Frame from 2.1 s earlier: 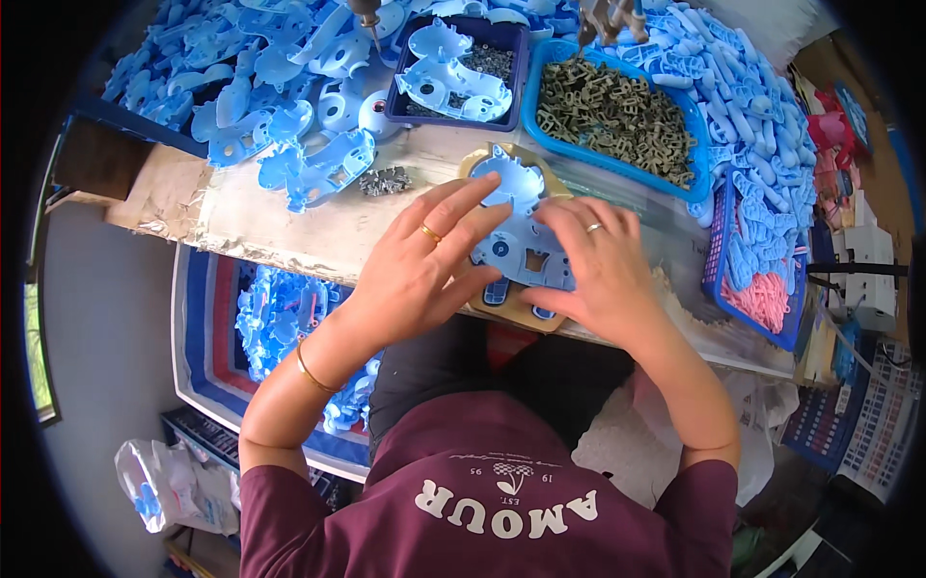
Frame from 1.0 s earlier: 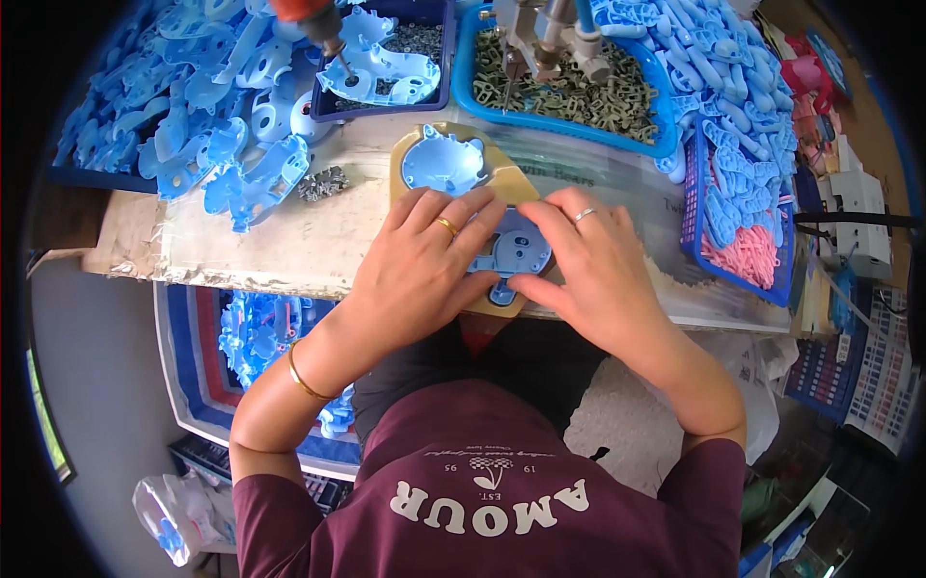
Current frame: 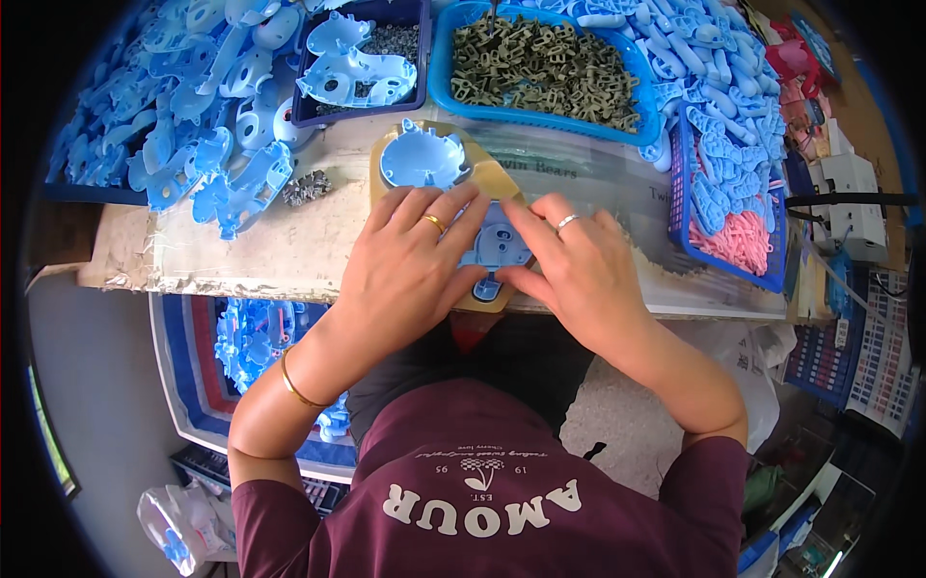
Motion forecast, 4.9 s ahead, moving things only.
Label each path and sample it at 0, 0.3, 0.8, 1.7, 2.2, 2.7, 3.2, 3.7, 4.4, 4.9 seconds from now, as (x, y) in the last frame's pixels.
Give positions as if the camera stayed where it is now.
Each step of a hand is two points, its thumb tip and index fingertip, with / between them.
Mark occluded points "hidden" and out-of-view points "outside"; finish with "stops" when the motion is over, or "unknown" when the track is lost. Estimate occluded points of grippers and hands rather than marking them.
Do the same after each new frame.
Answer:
pink plastic lever: hidden hidden hidden hidden hidden hidden hidden (777, 190) (505, 231) (490, 243)
small olive plastic clip: hidden hidden hidden (573, 129) (477, 223) (477, 235) (480, 242) (476, 236) (484, 227) (464, 238)
left hand: (471, 269)/(479, 200) (468, 272)/(480, 200) (472, 269)/(480, 201) (505, 224)/(502, 169) (468, 212)/(479, 194) (466, 224)/(479, 205) (469, 230)/(484, 211) (466, 225)/(481, 199) (472, 208)/(486, 203) (456, 210)/(478, 202)
right hand: (510, 274)/(506, 208) (507, 279)/(505, 209) (510, 274)/(505, 210) (584, 138)/(569, 121) (746, 229)/(743, 215) (738, 242)/(735, 238) (737, 242)/(743, 238) (770, 237)/(776, 200) (521, 239)/(515, 225) (502, 262)/(496, 241)

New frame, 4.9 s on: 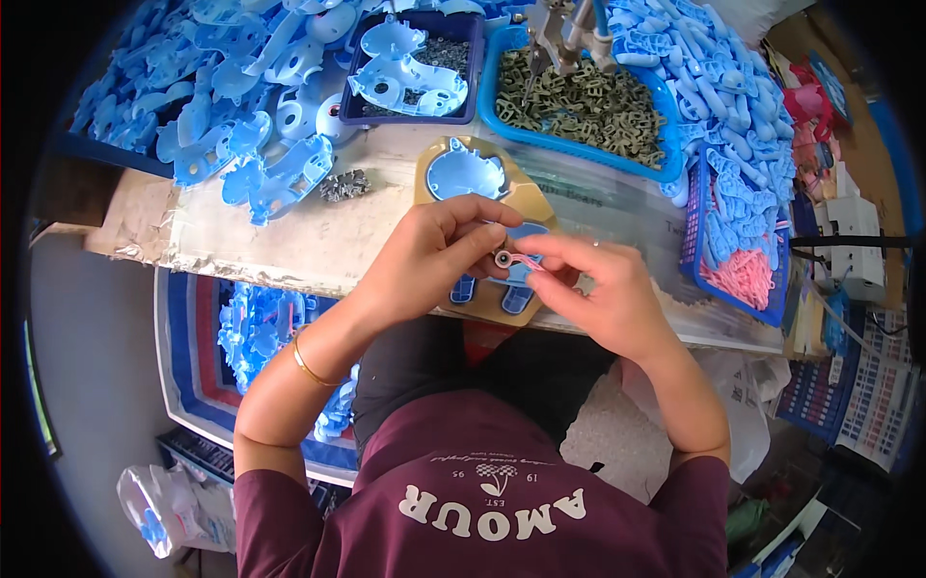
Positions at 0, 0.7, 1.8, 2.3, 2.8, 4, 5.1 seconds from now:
blue toy body shell: (482, 202) (482, 202) (480, 224) (485, 226) (484, 221) (500, 227) (500, 227)
orange electric screwdriver: outside outside outside outside hidden outside (655, 82)
pink plastic lever: (524, 260) (486, 244) (486, 244) (494, 247) (492, 244) (525, 255) (525, 255)
small olive plastic clip: (499, 253) (467, 238) (466, 243) hidden hidden (469, 241) (469, 241)
left hand: (496, 225)/(514, 220) (427, 218)/(438, 197) (456, 291)/(471, 248) (460, 290)/(464, 251) (460, 287)/(464, 246) (449, 51)/(452, 50) (525, 265)/(519, 228)
right hand: (533, 278)/(530, 259) (481, 251)/(491, 243) (505, 258)/(509, 248) (519, 262)/(527, 261) (526, 256)/(528, 247) (503, 14)/outside (523, 147)/(515, 107)

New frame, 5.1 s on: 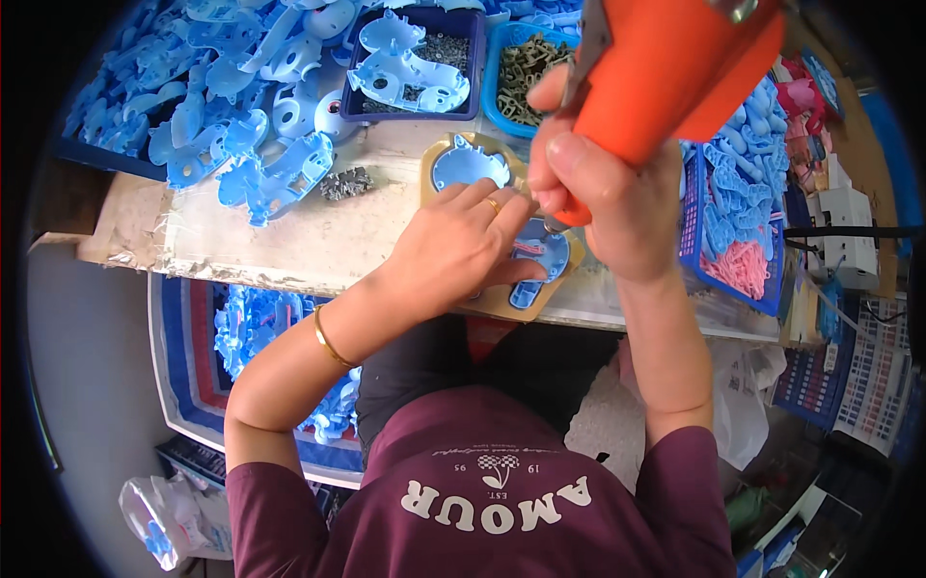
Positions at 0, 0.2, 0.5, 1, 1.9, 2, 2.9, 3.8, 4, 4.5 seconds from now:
orange electric screwdriver: (658, 79) (654, 102) (650, 109) (650, 117) (302, 9) stops
metal pneumatic screwdriver with blue hose: hidden hidden hidden hidden hidden hidden (577, 92) outside stops
blue toy leg piece: hidden hidden hidden hidden hidden hidden hidden (730, 118) (696, 139) (556, 257)
left hand: (531, 260)/(525, 223) (518, 281)/(523, 243) (511, 281)/(521, 245) (516, 278)/(516, 249) (470, 290)/(492, 251) (476, 289)/(495, 249) (480, 282)/(485, 249) (220, 349)/(212, 304) (378, 311)/(397, 255) (521, 313)/(555, 276)
right hand: (543, 144)/(532, 104) (565, 157)/(548, 118) (564, 162)/(547, 125) (563, 167)/(559, 142) unknown

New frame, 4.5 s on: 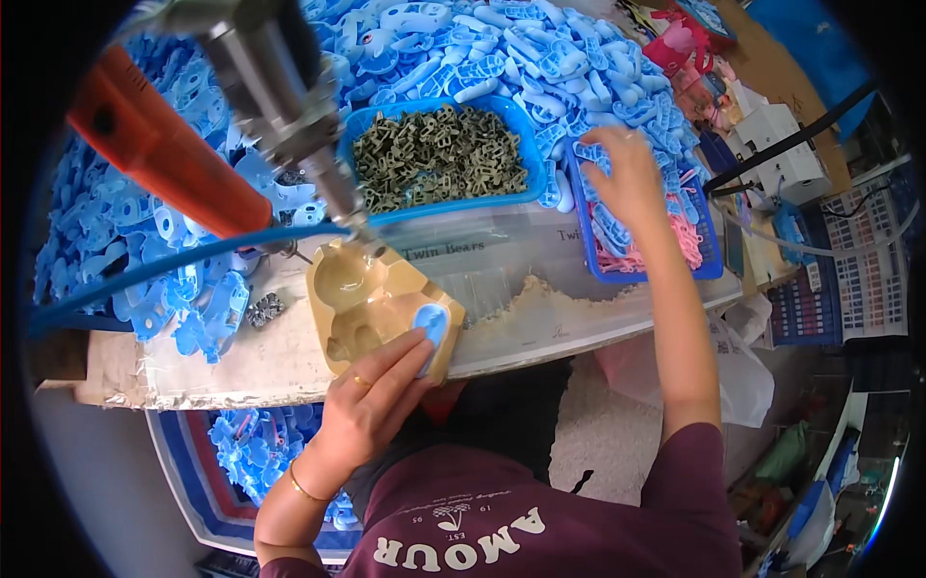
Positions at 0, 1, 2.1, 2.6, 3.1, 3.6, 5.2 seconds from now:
blue toy body shell: (211, 318) (211, 318) (347, 332) (378, 310) stops
blue toy leg piece: (430, 327) (428, 349) hidden (422, 365) stops
blue toy leg piece: (590, 152) (358, 373) stops
left hand: (422, 382)/(429, 346) (336, 375)/(324, 344) (336, 395)/(336, 380) (386, 363)/(376, 332) (413, 352)/(396, 298) (418, 352)/(406, 296) (416, 306)/(406, 285)
right hand: (576, 176)/(574, 152) (443, 344)/(418, 315) (463, 274)/(451, 264) (443, 349)/(420, 299) (443, 348)/(415, 301) (450, 342)/(423, 296) (434, 299)/(421, 290)

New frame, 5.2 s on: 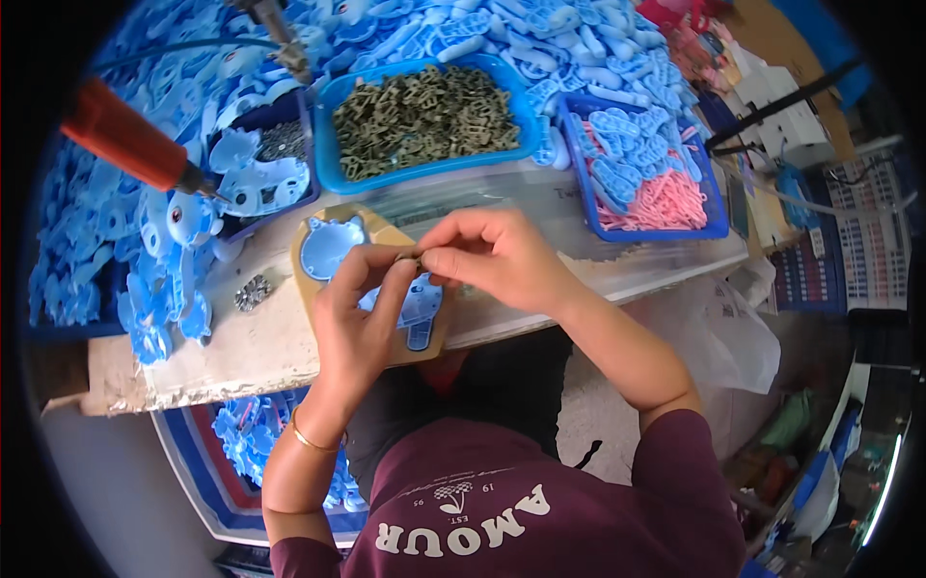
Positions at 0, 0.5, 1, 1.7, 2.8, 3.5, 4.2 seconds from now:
pink plastic lever: hidden hidden (672, 157) (416, 287) (389, 298) (375, 298) hidden
small olive plastic clip: (417, 259) (409, 283) (399, 289) (368, 297) (344, 311) (340, 307) hidden
left hand: (411, 272)/(400, 251) (389, 288)/(391, 282) (383, 277)/(390, 273) (379, 272)/(387, 281) (334, 277)/(341, 262) (330, 303)/(328, 286) (359, 328)/(357, 305)
right hand: (430, 264)/(416, 255) (666, 187)/(676, 180) (669, 168)/(661, 159) (437, 309)/(425, 275) (396, 302)/(387, 287) (383, 306)/(384, 293) (383, 301)/(382, 293)

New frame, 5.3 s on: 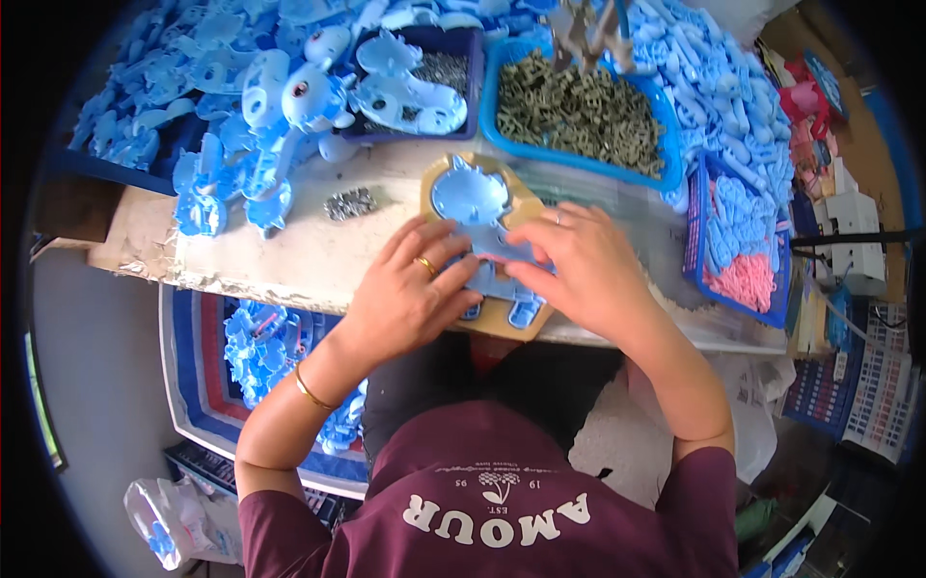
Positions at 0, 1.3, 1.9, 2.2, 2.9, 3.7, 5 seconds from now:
orange electric screwdriver: hidden outside (603, 9) (601, 59) (620, 91) (638, 120) (321, 51)
left hand: (464, 294)/(472, 260) (453, 63)/(451, 65) (486, 120)/(475, 105) (505, 226)/(498, 206) (534, 267)/(519, 253) (520, 299)/(520, 263) (482, 307)/(495, 268)
right hand: (518, 266)/(518, 241) (524, 29)/outside (530, 62)/(509, 9) (530, 145)/(483, 65) (550, 178)/(498, 101) (539, 187)/(538, 146) unknown

